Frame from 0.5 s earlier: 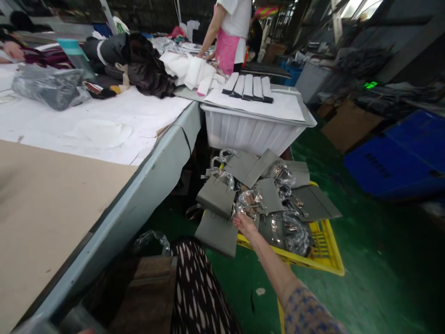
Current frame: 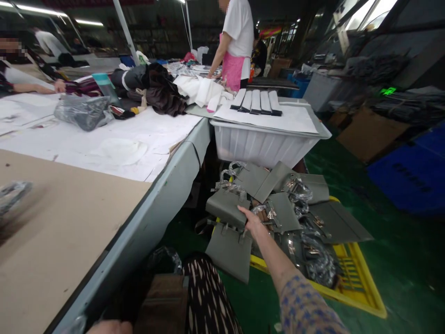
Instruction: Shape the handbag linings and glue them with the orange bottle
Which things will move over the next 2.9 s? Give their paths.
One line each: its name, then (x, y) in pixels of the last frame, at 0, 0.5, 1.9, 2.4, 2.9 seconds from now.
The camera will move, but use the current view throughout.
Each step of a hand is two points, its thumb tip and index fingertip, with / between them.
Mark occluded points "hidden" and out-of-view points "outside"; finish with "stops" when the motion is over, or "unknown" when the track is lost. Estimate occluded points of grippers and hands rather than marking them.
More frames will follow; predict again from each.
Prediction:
grey handbag: (219, 261) (203, 277) hidden hidden hidden
grey handbag: (227, 208) hidden hidden (230, 251) (248, 259)

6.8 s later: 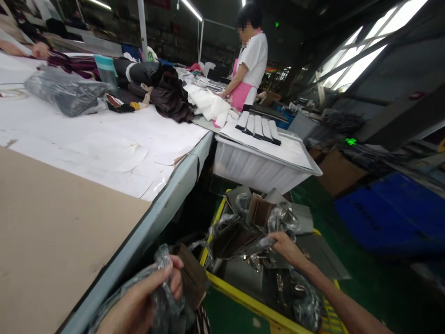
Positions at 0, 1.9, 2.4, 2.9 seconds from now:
bunch of grey handbags with wrapped handles: (167, 292) hidden hidden outside
grey handbag with brown lining: (260, 212) outside hidden outside
left hand: (173, 260)/(180, 264) outside outside outside
right hand: (269, 242)/(268, 248) outside unknown

